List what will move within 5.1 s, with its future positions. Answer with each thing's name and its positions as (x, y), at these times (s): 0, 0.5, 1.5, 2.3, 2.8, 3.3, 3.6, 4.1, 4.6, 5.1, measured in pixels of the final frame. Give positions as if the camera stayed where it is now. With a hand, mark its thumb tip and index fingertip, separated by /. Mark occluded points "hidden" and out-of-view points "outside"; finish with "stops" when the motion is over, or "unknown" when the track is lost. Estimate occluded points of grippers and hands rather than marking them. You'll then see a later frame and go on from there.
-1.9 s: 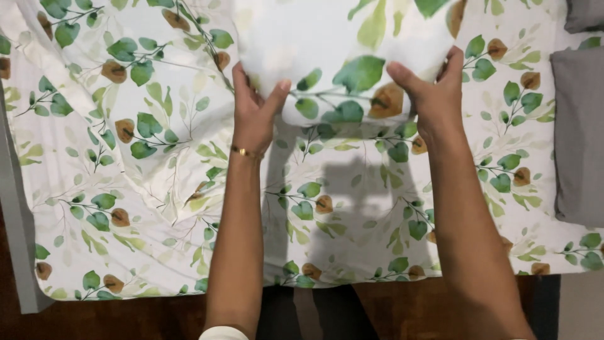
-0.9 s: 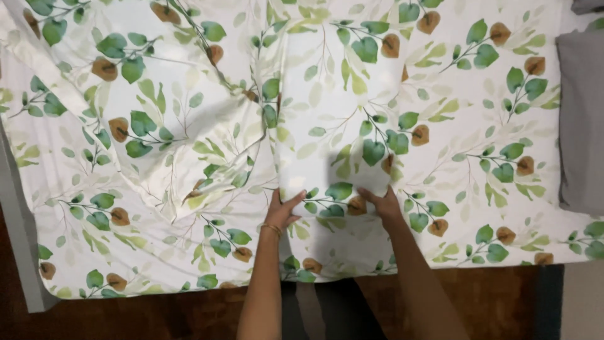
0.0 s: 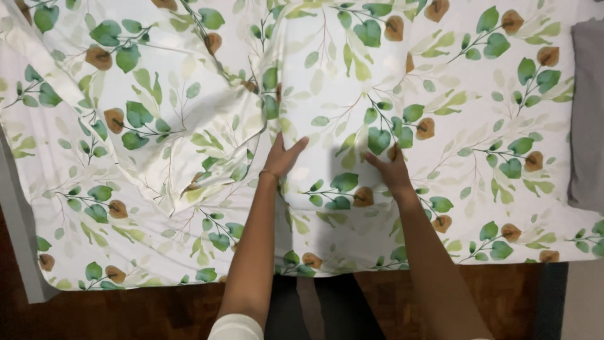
leaf-print pillow with snug case: (341, 104) (349, 102) (343, 107) (333, 101) (331, 95) (341, 94) (344, 90) (338, 104) (342, 96) (344, 103)
left hand: (314, 136)/(287, 129) (302, 129)/(301, 135) (278, 163)/(273, 160) (291, 49)/(266, 44) (291, 52)/(286, 49) (333, 48)/(310, 37) (333, 65)/(308, 54) (306, 79)/(297, 90) (315, 128)/(298, 109) (298, 164)/(278, 171)
right hand: (359, 155)/(392, 142) (371, 161)/(390, 149) (363, 155)/(392, 129) (306, 122)/(309, 93) (282, 30)/(273, 19) (298, 23)/(323, 21) (309, 13)/(333, 10) (344, 27)/(346, 7) (367, 142)/(385, 124) (375, 162)/(394, 153)

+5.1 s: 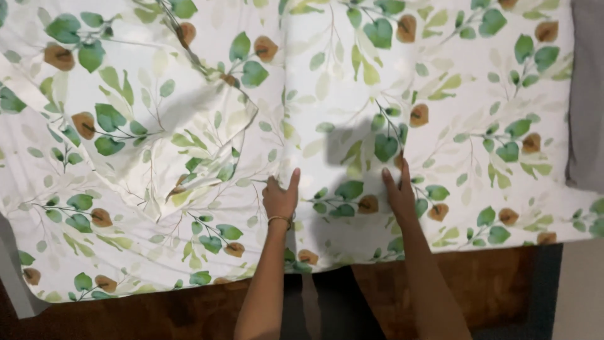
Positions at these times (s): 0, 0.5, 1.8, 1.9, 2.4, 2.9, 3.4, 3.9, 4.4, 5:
leaf-print pillow with snug case: (347, 104) (369, 116) (492, 116) (499, 108) outside outside outside outside outside outside
left hand: (300, 171)/(278, 177) (335, 182)/(309, 171) (441, 186)/(386, 171) (450, 184)/(392, 168) (523, 120)/(455, 102) outside outside outside outside outside
right hand: (383, 166)/(402, 154) (390, 185)/(399, 180) (475, 185)/(499, 152) (483, 183)/(503, 150) (562, 117)/(590, 77) outside outside outside outside outside

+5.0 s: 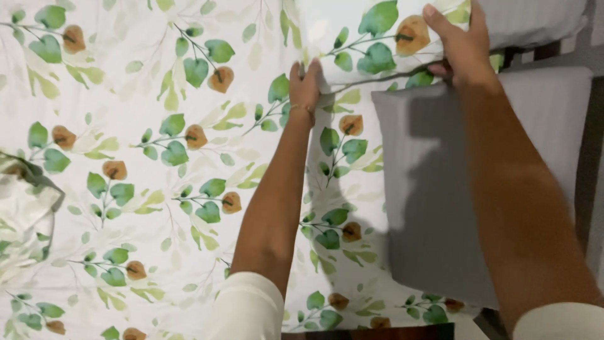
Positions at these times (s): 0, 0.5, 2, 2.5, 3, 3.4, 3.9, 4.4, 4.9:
leaf-print pillow with snug case: (382, 19) (389, 23) outside stops
left hand: (317, 65)/(301, 66) (323, 77)/(309, 67) (266, 316)/(264, 282) outside outside outside outside outside outside
right hand: (434, 17)/(459, 5) (450, 32)/(480, 21) (267, 307)/(267, 281) outside outside outside outside outside outside

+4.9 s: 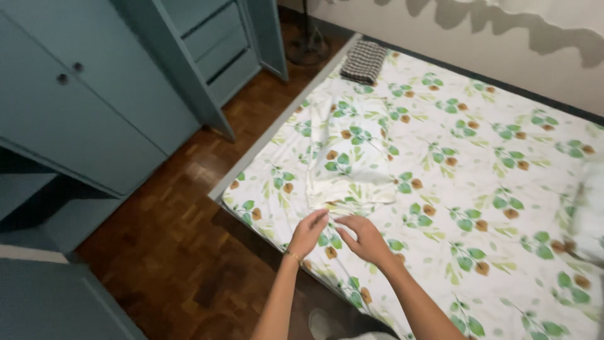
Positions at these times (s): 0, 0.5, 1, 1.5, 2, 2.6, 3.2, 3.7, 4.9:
left hand: (328, 221)/(329, 213) (342, 199)/(342, 188) (346, 192)/(345, 185) (322, 165)/(325, 161) (308, 151)/(312, 150) (324, 178)/(326, 176) (330, 202)/(328, 193) (325, 204)/(325, 202) (295, 206)/(292, 208)
right hand: (341, 233)/(337, 223) (361, 204)/(358, 196) (368, 194)/(364, 187) (335, 166)/(333, 162) (324, 155)/(324, 151) (348, 174)/(349, 173) (353, 198)/(354, 193) (355, 205)/(357, 201) (348, 192)/(351, 196)

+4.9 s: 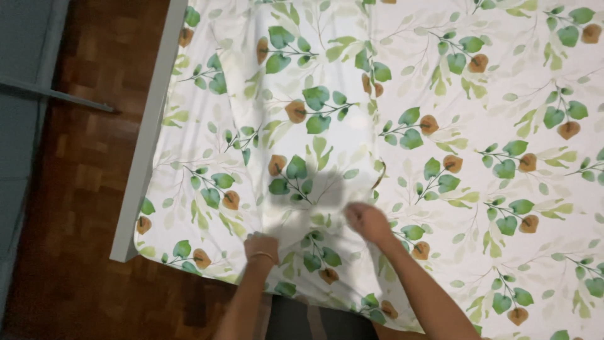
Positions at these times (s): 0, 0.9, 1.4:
left hand: (271, 243)/(269, 245) (282, 182)/(274, 183) (285, 182)/(275, 184)
right hand: (347, 213)/(351, 210) (382, 175)/(383, 179) (379, 166)/(385, 164)

